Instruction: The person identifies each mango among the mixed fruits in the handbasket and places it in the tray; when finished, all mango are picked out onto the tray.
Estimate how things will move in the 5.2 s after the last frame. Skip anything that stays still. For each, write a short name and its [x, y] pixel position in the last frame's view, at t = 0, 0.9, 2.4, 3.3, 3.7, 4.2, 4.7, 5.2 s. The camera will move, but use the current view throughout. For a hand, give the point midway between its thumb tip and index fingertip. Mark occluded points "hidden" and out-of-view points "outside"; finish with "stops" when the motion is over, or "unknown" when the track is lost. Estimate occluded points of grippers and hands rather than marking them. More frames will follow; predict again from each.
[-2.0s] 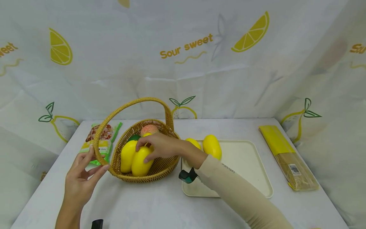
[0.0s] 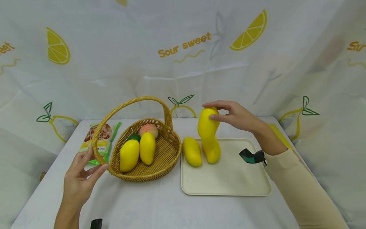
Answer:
yellow mango: [208, 124] [231, 136] [229, 148] stops
right hand: [211, 112] [236, 129] [231, 140] [232, 130] [225, 128] [203, 128] [181, 134] [162, 138]

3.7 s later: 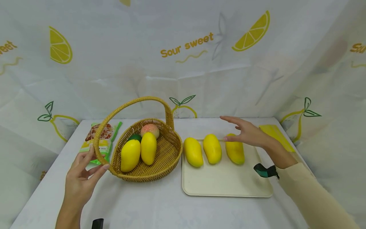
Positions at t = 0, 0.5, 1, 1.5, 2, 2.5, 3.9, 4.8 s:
right hand: [227, 128] [205, 129] [183, 134] [163, 138] [152, 135] [147, 136] [148, 146] [150, 139]

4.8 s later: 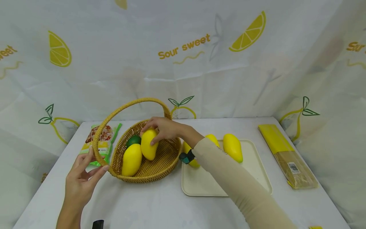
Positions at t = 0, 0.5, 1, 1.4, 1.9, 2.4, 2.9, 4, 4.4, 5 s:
yellow mango: [149, 144] [152, 142] [154, 142] [159, 142] [180, 142] [202, 147] [210, 164] [208, 177] stops
right hand: [149, 140] [153, 136] [155, 134] [160, 134] [184, 134] [208, 139] [215, 156] [213, 169] stops

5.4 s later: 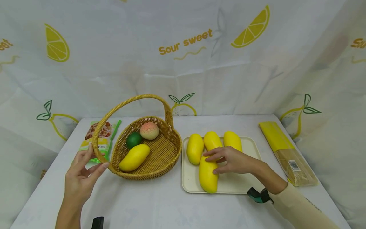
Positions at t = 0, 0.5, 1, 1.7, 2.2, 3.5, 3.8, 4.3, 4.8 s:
right hand: [213, 168] [213, 164] [210, 158] [188, 151] [166, 150] [139, 147] [137, 152] [136, 154] [138, 155]

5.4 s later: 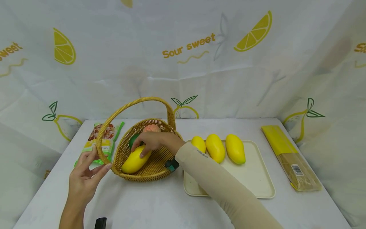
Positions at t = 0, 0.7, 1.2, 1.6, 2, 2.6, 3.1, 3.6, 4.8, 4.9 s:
yellow mango: [137, 160] [138, 157] [142, 149] [152, 145] [169, 140] [200, 136] [220, 143] [233, 160] [232, 173] [232, 173]
right hand: [139, 155] [140, 152] [146, 142] [155, 138] [175, 133] [208, 131] [229, 139] [237, 155] [235, 168] [235, 168]

